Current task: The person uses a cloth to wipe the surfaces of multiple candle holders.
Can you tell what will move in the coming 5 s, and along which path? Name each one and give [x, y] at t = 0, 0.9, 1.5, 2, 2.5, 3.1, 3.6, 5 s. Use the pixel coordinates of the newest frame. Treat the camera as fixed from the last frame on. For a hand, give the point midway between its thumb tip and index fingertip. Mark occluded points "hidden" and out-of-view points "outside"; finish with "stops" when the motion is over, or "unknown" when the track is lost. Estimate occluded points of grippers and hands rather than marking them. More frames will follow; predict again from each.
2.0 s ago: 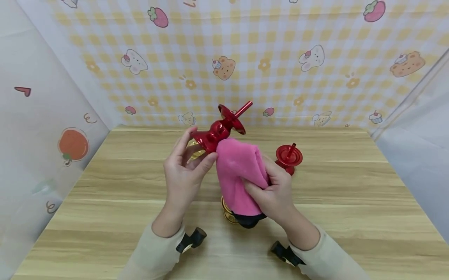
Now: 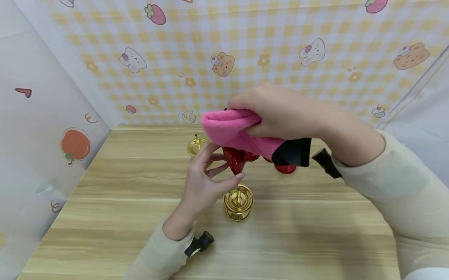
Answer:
pink cloth with black trim: [250, 138] [261, 132] [283, 140] [274, 159] [286, 150] [269, 136] [261, 141] [260, 157]
red metal candle holder: [243, 158] [254, 158] [261, 164] [260, 167] [264, 172] [253, 159] [241, 146] [234, 141]
left hand: [233, 156] [231, 163] [239, 173] [240, 178] [243, 181] [233, 168] [222, 157] [232, 158]
right hand: [237, 129] [253, 137] [265, 145] [266, 160] [266, 150] [261, 128] [259, 121] [261, 135]

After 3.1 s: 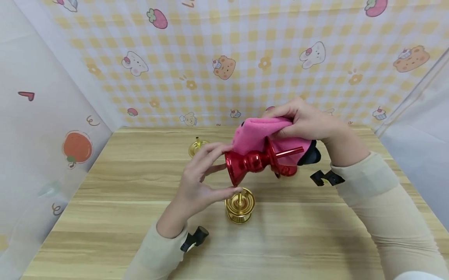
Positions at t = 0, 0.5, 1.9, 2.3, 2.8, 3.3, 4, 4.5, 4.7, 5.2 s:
pink cloth with black trim: [270, 138] [263, 143] [261, 160] [258, 162] [272, 151] [308, 137] [323, 133] [328, 133] [333, 132] [343, 132]
red metal candle holder: [255, 162] [243, 148] [236, 144] [233, 151] [232, 148] [241, 156] [242, 159] stops
left hand: [234, 171] [224, 159] [234, 160] [233, 156] [234, 152] [240, 164] [238, 166] [235, 165] [230, 161] [227, 157]
right hand: [262, 131] [261, 124] [263, 138] [258, 138] [273, 130] [315, 117] [333, 111] [339, 112] [346, 111] [357, 113]

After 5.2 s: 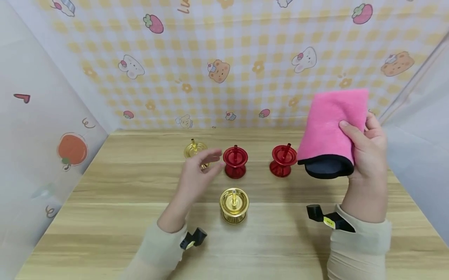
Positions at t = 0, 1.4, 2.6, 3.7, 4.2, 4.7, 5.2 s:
pink cloth with black trim: [333, 133] [348, 132] [347, 131] [341, 137] [335, 142] [314, 154] [305, 164]
red metal candle holder: [283, 160] [283, 160] [287, 159] [294, 158] [293, 155] [279, 156] [268, 158]
left hand: [221, 158] [278, 164] [281, 165] [290, 164] [291, 163] [277, 165] [266, 175]
right hand: [345, 114] [365, 113] [363, 113] [347, 119] [338, 131] [310, 144] [293, 165]

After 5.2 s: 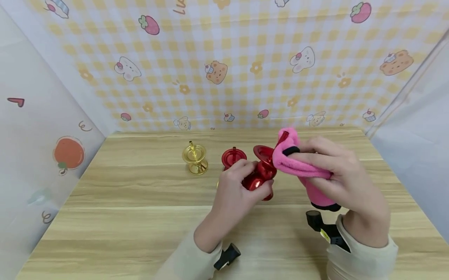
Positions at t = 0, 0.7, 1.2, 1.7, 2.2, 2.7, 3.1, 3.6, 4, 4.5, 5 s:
pink cloth with black trim: [304, 166] [299, 163] [300, 167] [306, 158] [294, 153] [282, 163] [288, 174] [307, 181] [303, 177] [296, 170] [283, 165]
red metal candle holder: [265, 170] [270, 178] [271, 182] [263, 179] [259, 174] [247, 166] [250, 167] [258, 172] [256, 171] [247, 163] [249, 161]
left hand: [266, 178] [270, 188] [272, 194] [264, 189] [258, 182] [248, 172] [248, 175] [256, 179] [253, 176] [246, 169] [247, 167]
right hand: [293, 167] [287, 146] [289, 160] [306, 139] [285, 153] [276, 160] [283, 170] [306, 171] [301, 167] [286, 154] [274, 145]

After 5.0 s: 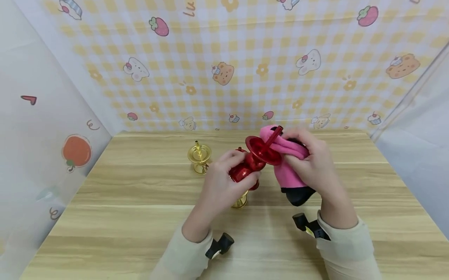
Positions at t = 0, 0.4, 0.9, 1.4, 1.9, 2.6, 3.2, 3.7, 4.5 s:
pink cloth with black trim: [289, 165] [288, 164] [287, 167] [290, 171] [294, 165] [288, 157] [280, 149] [300, 160] [303, 173]
red metal candle holder: [255, 161] [253, 160] [249, 154] [248, 158] [254, 165] [254, 170] [261, 178] [263, 170] [253, 164]
left hand: [253, 167] [253, 166] [247, 158] [246, 162] [250, 169] [253, 176] [259, 189] [261, 175] [249, 168]
right hand: [281, 145] [279, 151] [276, 148] [274, 157] [279, 165] [280, 160] [277, 159] [286, 161] [286, 167]

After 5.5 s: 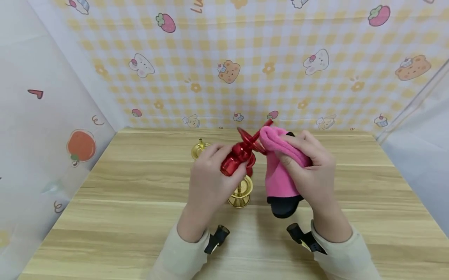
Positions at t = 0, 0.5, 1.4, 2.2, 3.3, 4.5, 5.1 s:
pink cloth with black trim: [283, 170] [269, 161] [264, 170] [269, 180] [264, 182] [269, 178] [271, 185]
red metal candle holder: [242, 152] [239, 150] [243, 151] [254, 155] [262, 141] [255, 141] [253, 151]
left hand: [239, 156] [242, 156] [246, 158] [254, 159] [249, 157] [245, 153] [248, 163]
right hand: [274, 148] [266, 156] [259, 152] [264, 148] [271, 141] [259, 163] [255, 167]

